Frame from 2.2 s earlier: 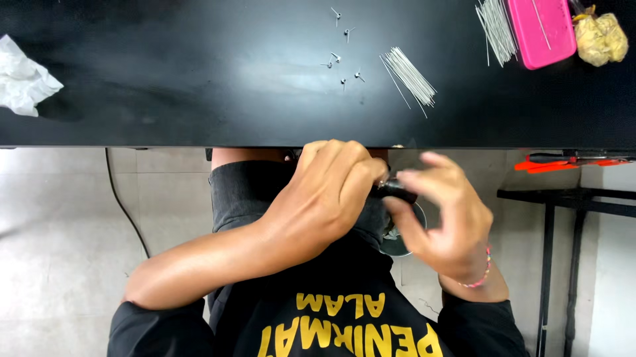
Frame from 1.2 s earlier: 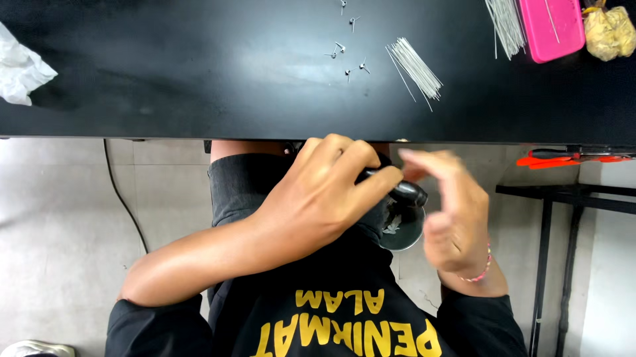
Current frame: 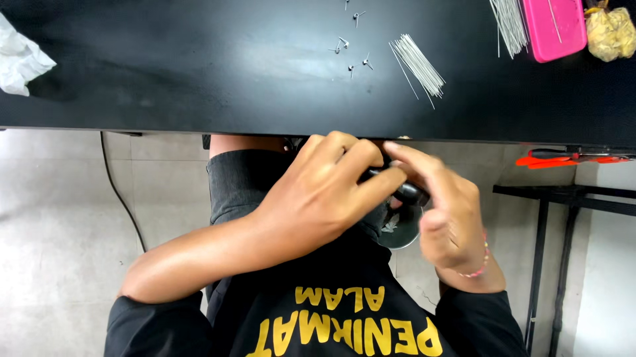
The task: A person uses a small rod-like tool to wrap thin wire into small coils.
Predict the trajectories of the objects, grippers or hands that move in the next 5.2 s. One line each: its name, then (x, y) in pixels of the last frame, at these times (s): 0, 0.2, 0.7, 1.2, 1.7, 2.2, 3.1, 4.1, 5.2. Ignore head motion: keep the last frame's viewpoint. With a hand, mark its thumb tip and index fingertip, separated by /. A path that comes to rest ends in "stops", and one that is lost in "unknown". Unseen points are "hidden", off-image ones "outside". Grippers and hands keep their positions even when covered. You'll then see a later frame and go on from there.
black coiling jig with metal rod: (370, 175) (361, 170) (364, 176) (368, 175) (357, 169) (366, 174) (348, 129) (367, 98) (389, 219)
black cylindrical winding cap: (411, 193) (401, 184) (406, 203) (403, 194) (398, 184) (412, 196) (438, 106) (445, 174) hidden
thin silver wire piece: hidden (391, 181) (389, 179) (388, 176) (386, 174) (376, 158) (360, 132) (346, 43) (346, 43)
thin silver wire piece: hidden hidden hidden hidden hidden hidden hidden (401, 137) (408, 224)
left hand: (386, 178)/(395, 171) (368, 168)/(382, 167) (389, 171)/(391, 178) (390, 171)/(382, 176) (377, 171)/(364, 182) (377, 163)/(377, 176) (358, 151)/(347, 123) (374, 130)/(379, 121) (388, 225)/(413, 221)
right hand: (427, 209)/(393, 152) (392, 189)/(400, 188) (423, 178)/(396, 156) (418, 182)/(386, 133) (399, 189)/(419, 158) (403, 187)/(389, 160) (442, 111)/(440, 99) (425, 153)/(426, 153) (430, 228)/(429, 221)

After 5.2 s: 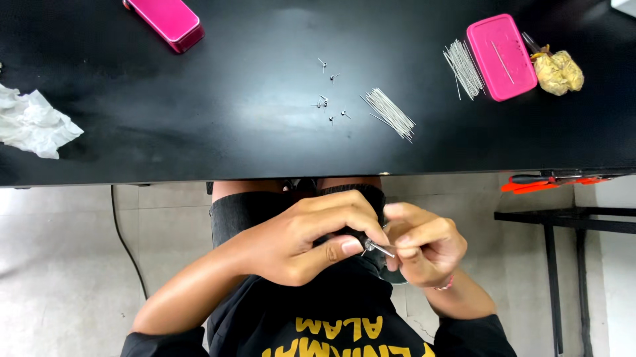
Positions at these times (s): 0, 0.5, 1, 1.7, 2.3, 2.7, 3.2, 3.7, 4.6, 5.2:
black coiling jig with metal rod: (358, 240) (359, 210) (363, 212) (349, 200) (347, 204) (345, 207) (349, 206) (347, 210) (342, 207) (352, 213)
black cylindrical winding cap: hidden (411, 209) (394, 212) (385, 208) (384, 221) (392, 228) (383, 218) (387, 236) (383, 227) (388, 228)
thin silver wire piece: (386, 247) (386, 176) (375, 173) (365, 223) (358, 236) (354, 244) (366, 210) hidden hidden hidden
left hand: (355, 244)/(380, 242) (369, 219)/(376, 199) (370, 221)/(376, 202) (355, 196)/(369, 189) (358, 205)/(351, 219) (359, 201)/(363, 210) (359, 204)/(366, 201) (366, 207)/(371, 213) (366, 208)/(346, 229) (378, 216)/(375, 207)
right hand: (404, 249)/(403, 243) (408, 220)/(417, 199) (384, 223)/(403, 203) (379, 235)/(390, 202) (397, 209)/(394, 185) (395, 218)/(376, 199) (374, 225)/(380, 213) (399, 223)/(388, 194) (394, 220)/(393, 183) (404, 228)/(370, 181)

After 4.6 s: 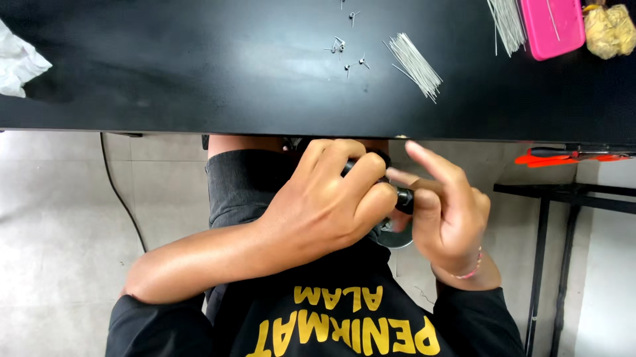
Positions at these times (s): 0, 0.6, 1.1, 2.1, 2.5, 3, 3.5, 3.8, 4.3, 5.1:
black coiling jig with metal rod: (360, 175) (370, 182) (356, 170) (374, 175) (339, 71) (348, 43) (375, 160) (379, 215) (387, 211) (384, 179)
black cylindrical winding cap: (403, 199) (411, 201) (401, 195) (411, 182) (442, 94) (441, 110) hidden hidden hidden (435, 184)
thin silver wire piece: hidden hidden hidden (390, 177) (378, 126) (366, 74) (355, 30) stops
thin silver wire piece: hidden hidden hidden hidden hidden hidden (404, 154) (408, 217) (406, 212) (411, 143)
left hand: (389, 177)/(364, 200) (401, 187)/(399, 177) (383, 174)/(362, 194) (380, 190)/(386, 159) (346, 100)/(328, 67) (369, 86)/(365, 47) (362, 156)/(361, 149) (364, 200)/(362, 198) (376, 212)/(373, 202) (390, 192)/(400, 166)
right hand: (419, 192)/(420, 149) (435, 204)/(391, 144) (417, 182)/(416, 144) (424, 181)/(417, 132) (430, 85)/(428, 73) (426, 86)/(425, 104) (436, 173)/(434, 171) (441, 220)/(440, 208) (428, 226)/(429, 217) (433, 193)/(435, 176)

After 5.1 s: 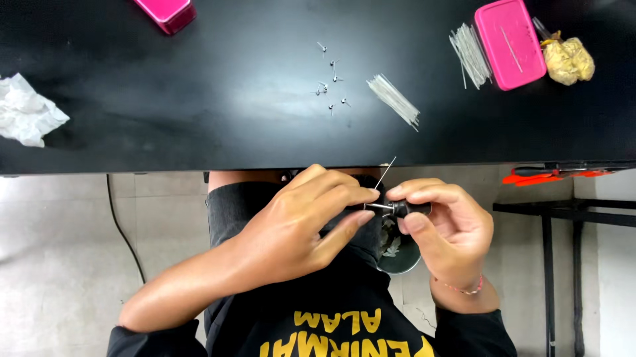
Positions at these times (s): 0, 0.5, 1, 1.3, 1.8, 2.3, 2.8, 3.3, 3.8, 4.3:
black coiling jig with metal rod: (362, 206) (358, 208) (346, 198) (350, 198) (347, 199) (344, 201) (346, 200) (343, 200) (346, 207) (348, 205)
black cylindrical winding cap: (411, 208) (389, 210) (390, 211) (390, 205) (381, 211) (392, 220) (385, 214) (379, 209) (386, 229) (389, 218)
thin silver wire piece: (385, 174) (380, 174) (380, 235) (375, 223) (369, 205) (367, 215) (366, 224) (378, 197) hidden hidden
left hand: (368, 217)/(375, 194) (368, 220)/(376, 199) (378, 207)/(370, 196) (358, 195)/(371, 188) (355, 199)/(351, 214) (359, 197)/(367, 198) (355, 203)/(362, 200) (354, 200)/(364, 196) (363, 203)/(366, 210) (354, 204)/(370, 201)
right hand: (409, 216)/(411, 201) (381, 220)/(405, 204) (390, 185)/(395, 223) (382, 214)/(392, 206) (385, 208)/(395, 178) (383, 230)/(376, 188) (377, 222)/(382, 197) (370, 221)/(382, 213) (393, 227)/(379, 193) (380, 234)/(385, 196)

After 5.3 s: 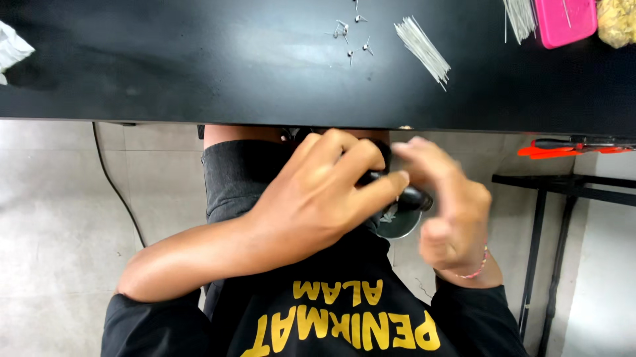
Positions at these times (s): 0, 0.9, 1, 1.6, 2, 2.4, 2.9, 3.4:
black coiling jig with metal rod: (370, 178) (362, 171) (370, 176) (350, 140) (329, 47) (346, 61) (360, 38) (394, 188)
black cylindrical winding cap: (414, 198) (407, 197) (416, 188) (466, 112) (448, 76) (445, 77) (435, 138) (433, 201)
thin silver wire piece: hidden hidden hidden (363, 142) (371, 24) stops
thin silver wire piece: hidden hidden hidden hidden hidden hidden (394, 107) (420, 187)
left hand: (390, 177)/(392, 178) (385, 170)/(401, 167) (400, 197)/(404, 181) (360, 156)/(350, 123) (350, 65)/(316, 36) (359, 91)/(348, 63) (393, 81)/(387, 61) (378, 175)/(374, 170)
right hand: (428, 218)/(400, 153) (413, 188)/(401, 136) (442, 170)/(387, 132) (457, 117)/(458, 100) (443, 58)/(443, 66) (433, 54)/(438, 65) (412, 99)/(414, 115) (461, 182)/(448, 180)

